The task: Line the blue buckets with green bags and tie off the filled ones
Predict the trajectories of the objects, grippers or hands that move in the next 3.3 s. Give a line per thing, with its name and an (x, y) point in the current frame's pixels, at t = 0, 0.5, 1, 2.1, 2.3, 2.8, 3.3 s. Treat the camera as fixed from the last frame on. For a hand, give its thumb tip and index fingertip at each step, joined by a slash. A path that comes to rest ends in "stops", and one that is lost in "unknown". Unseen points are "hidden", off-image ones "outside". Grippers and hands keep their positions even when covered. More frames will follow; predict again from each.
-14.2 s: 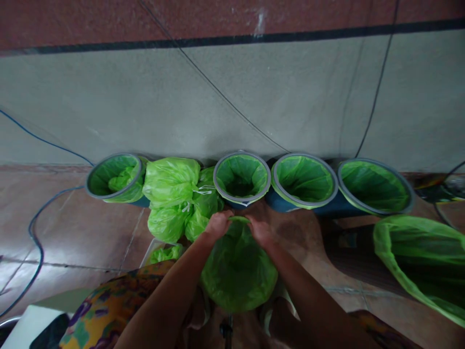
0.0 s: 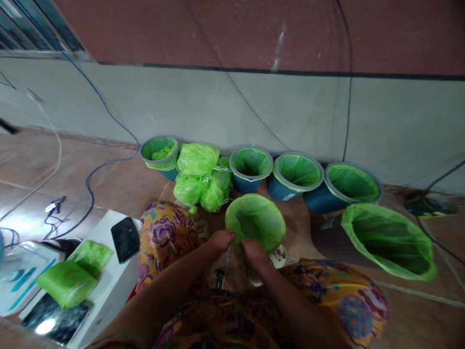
small bucket lined with a green bag: (255, 224) (255, 223) (252, 222) (249, 217) (247, 217) (249, 218) (243, 221)
left hand: (232, 242)/(236, 242) (232, 237)/(236, 237) (224, 234)/(231, 225) (223, 227)/(229, 222) (231, 240)/(237, 229) (234, 244)/(236, 244) (218, 235)/(223, 228)
right hand: (246, 248)/(242, 248) (248, 252)/(246, 252) (245, 241)/(242, 233) (246, 244)/(239, 233) (264, 240)/(256, 235) (259, 246)/(254, 246) (261, 242)/(254, 235)

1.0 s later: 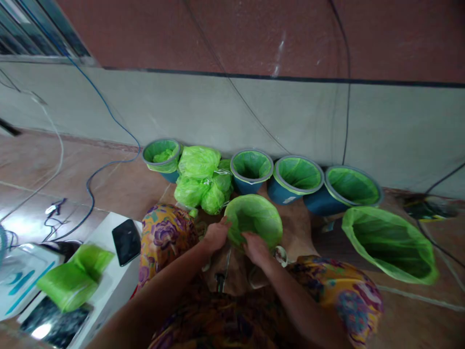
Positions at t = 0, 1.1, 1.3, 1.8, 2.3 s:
left hand: (225, 236)/(232, 227) (224, 229)/(230, 224) (232, 243)/(238, 231) (235, 246)/(237, 247) (219, 237)/(223, 230)
right hand: (246, 244)/(243, 235) (247, 247)/(239, 235) (265, 243)/(257, 238) (260, 248)/(255, 249) (262, 245)/(255, 238)

